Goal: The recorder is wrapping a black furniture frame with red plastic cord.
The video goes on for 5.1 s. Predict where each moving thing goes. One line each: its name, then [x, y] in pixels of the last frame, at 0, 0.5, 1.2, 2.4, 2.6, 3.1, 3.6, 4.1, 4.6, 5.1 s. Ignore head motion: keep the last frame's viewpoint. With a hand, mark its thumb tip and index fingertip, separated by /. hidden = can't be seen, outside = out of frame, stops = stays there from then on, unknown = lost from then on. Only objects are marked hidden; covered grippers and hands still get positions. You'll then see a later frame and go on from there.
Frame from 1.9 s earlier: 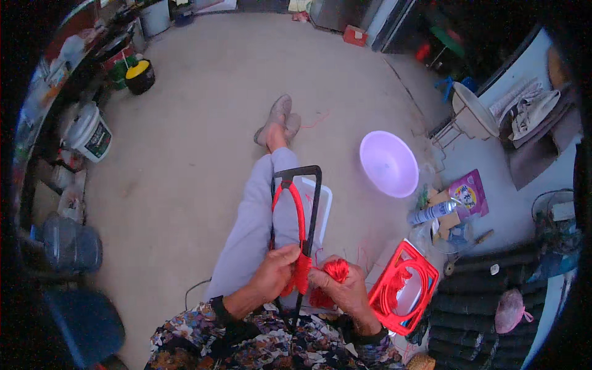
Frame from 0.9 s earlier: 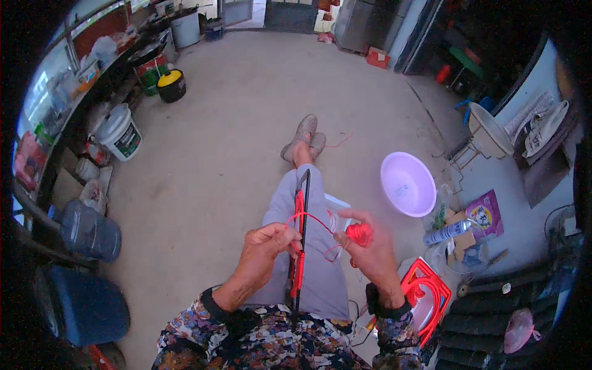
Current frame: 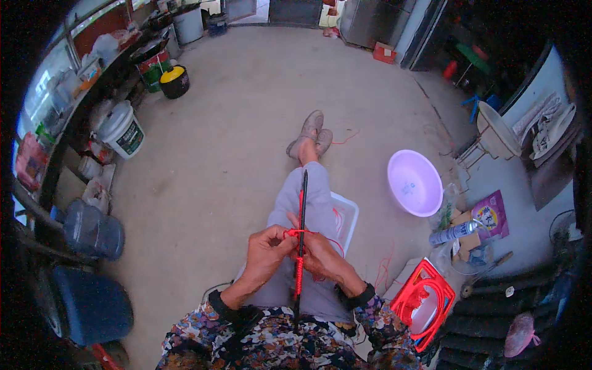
bundle of red plastic cord: [305, 248] [290, 238] [421, 266] [365, 276] [365, 277] [344, 248] [238, 251] [284, 242] [323, 243] [479, 303]
left hand: [293, 239]/[292, 244] [287, 240]/[286, 242] [276, 240]/[287, 242] [301, 245]/[318, 250] [300, 247]/[313, 252] [288, 243]/[290, 224] [221, 269]/[265, 259] [284, 251]/[290, 233] [295, 263]/[299, 234] [305, 257]/[313, 244]
right hand: [292, 253]/[286, 234] [302, 255]/[302, 240] [423, 256]/[423, 259] [361, 269]/[368, 276] [363, 269]/[368, 275] [330, 255]/[341, 205] [323, 295]/[312, 252] [335, 244]/[332, 234] [320, 251]/[323, 235] [504, 277]/[497, 276]

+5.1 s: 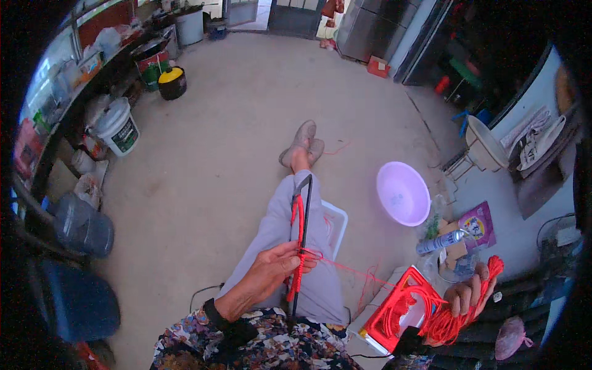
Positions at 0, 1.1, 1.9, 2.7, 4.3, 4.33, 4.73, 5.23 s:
black frame with red ring: [300, 244] [304, 242] [293, 241] [293, 241] [316, 249] stops
bundle of red plastic cord: [467, 302] [315, 282] [308, 285] [283, 237] [354, 279] stops
left hand: [297, 258]/[304, 246] [311, 268]/[312, 247] [264, 230]/[267, 230] [265, 232]/[269, 231] [318, 255]/[325, 252] [320, 256]/[326, 253] [320, 252]/[330, 251] [319, 258]/[328, 259]
right hand: [491, 276]/[483, 275] [302, 287]/[302, 286] [315, 287]/[308, 269] [299, 250]/[298, 233] [354, 270]/[352, 268] [349, 270]/[347, 268] [350, 270]/[355, 282] [350, 277]/[360, 290]

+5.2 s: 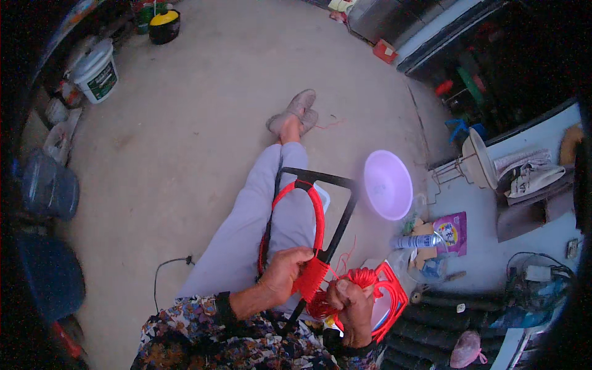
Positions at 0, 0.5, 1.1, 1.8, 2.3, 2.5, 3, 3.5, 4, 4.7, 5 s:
black frame with red ring: [307, 242] [308, 243] [303, 244] [294, 241] [294, 241] [294, 241] [294, 241] [294, 241] [294, 241] [298, 242] [293, 239]
bundle of red plastic cord: [346, 287] [344, 289] [344, 291] [366, 291] [223, 282] [172, 276] [141, 175] [257, 235] [310, 246] [417, 309] [319, 278]
left hand: [308, 253]/[317, 255] [313, 256]/[319, 256] [314, 258]/[317, 257] [337, 313]/[343, 286] [205, 299]/[241, 294] [135, 261]/[182, 280] [131, 152]/[142, 156] [274, 249]/[279, 234] [288, 257]/[296, 224] [290, 255]/[298, 250] [288, 254]/[294, 245]
right hand: [343, 283]/[351, 296] [342, 283]/[347, 299] [342, 284]/[346, 293] [341, 300]/[336, 257] [299, 326]/[293, 290] [347, 297]/[343, 286] [380, 255]/[381, 249] [316, 249]/[317, 240] [309, 256]/[315, 240] [421, 290]/[419, 295] [316, 272]/[314, 266]

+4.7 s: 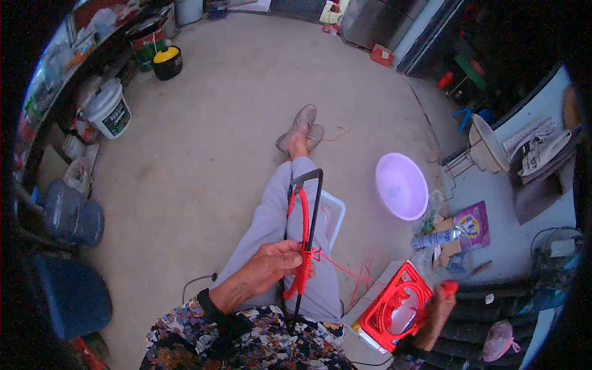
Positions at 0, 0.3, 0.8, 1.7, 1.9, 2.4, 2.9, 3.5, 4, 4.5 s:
bundle of red plastic cord: [437, 301] [329, 277] [383, 291] [384, 258] [316, 286] [287, 235] [276, 232] [420, 266] [353, 271] [329, 268]
left hand: [297, 256]/[306, 252] [295, 255]/[303, 248] [304, 265]/[308, 248] [278, 229]/[280, 237] [270, 232]/[273, 241] [283, 240]/[282, 243] [270, 232]/[267, 238] [289, 226]/[290, 230] [291, 250]/[297, 248] [302, 251]/[307, 247]
right hand: [438, 281]/[437, 286] [325, 271]/[324, 266] [371, 287]/[377, 294] [348, 265]/[361, 242] [315, 285]/[310, 271] [286, 252]/[286, 220] [292, 245]/[296, 224] [442, 247]/[434, 247] [348, 266]/[348, 258] [315, 266]/[314, 258]

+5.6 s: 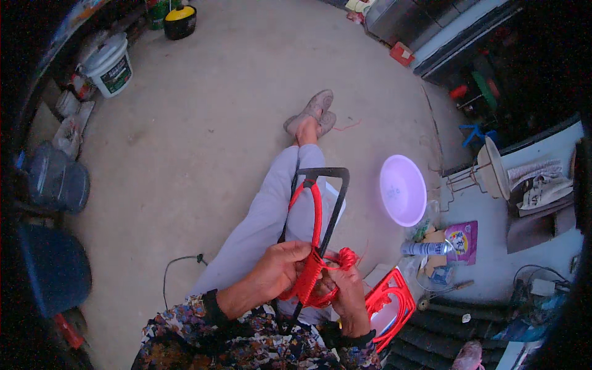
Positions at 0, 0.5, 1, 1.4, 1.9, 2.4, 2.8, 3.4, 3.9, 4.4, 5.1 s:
bundle of red plastic cord: [339, 270] [337, 276] [358, 286] [344, 278] [384, 289] [372, 278] [379, 280] [359, 275] [351, 282] stops
left hand: [305, 246]/[315, 247] [307, 248]/[315, 246] [309, 247]/[319, 246] [309, 247]/[318, 244] [312, 248]/[322, 244] [310, 248]/[324, 252] [308, 252]/[322, 254] [318, 255]/[323, 256] [318, 258]/[320, 259] [318, 260]/[319, 261] [318, 261]/[326, 261]
right hand: [331, 266]/[324, 254] [326, 277]/[321, 273] [351, 281]/[349, 273] [327, 274]/[328, 273] [390, 279]/[392, 278] [390, 266]/[384, 270] [386, 273]/[386, 273] [344, 267]/[350, 275] [337, 272]/[346, 283] [332, 277]/[341, 290] [332, 272]/[338, 286]

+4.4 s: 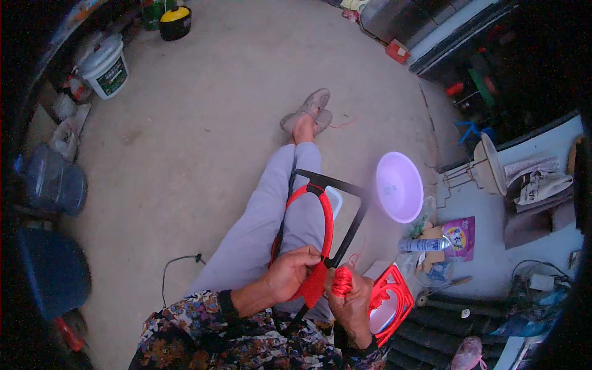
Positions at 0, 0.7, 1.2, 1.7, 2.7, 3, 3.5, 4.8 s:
black frame with red ring: [314, 242] [312, 245] [306, 244] [304, 241] [315, 250] [309, 258] stops
bundle of red plastic cord: [342, 283] [344, 279] [343, 281] [341, 281] [373, 279] [431, 272] [339, 260] [300, 226]
left hand: [315, 257]/[317, 259] [315, 258]/[323, 258] [304, 253]/[313, 266] [292, 250]/[303, 262] [309, 266]/[320, 251] [298, 256]/[300, 238] [356, 282]/[354, 251] [297, 246]/[305, 211]
right hand: [330, 274]/[339, 287] [329, 269]/[335, 283] [328, 281]/[334, 284] [326, 283]/[327, 287] [365, 271]/[355, 271] [442, 261]/[430, 254] [322, 278]/[366, 205] [318, 247]/[320, 238]

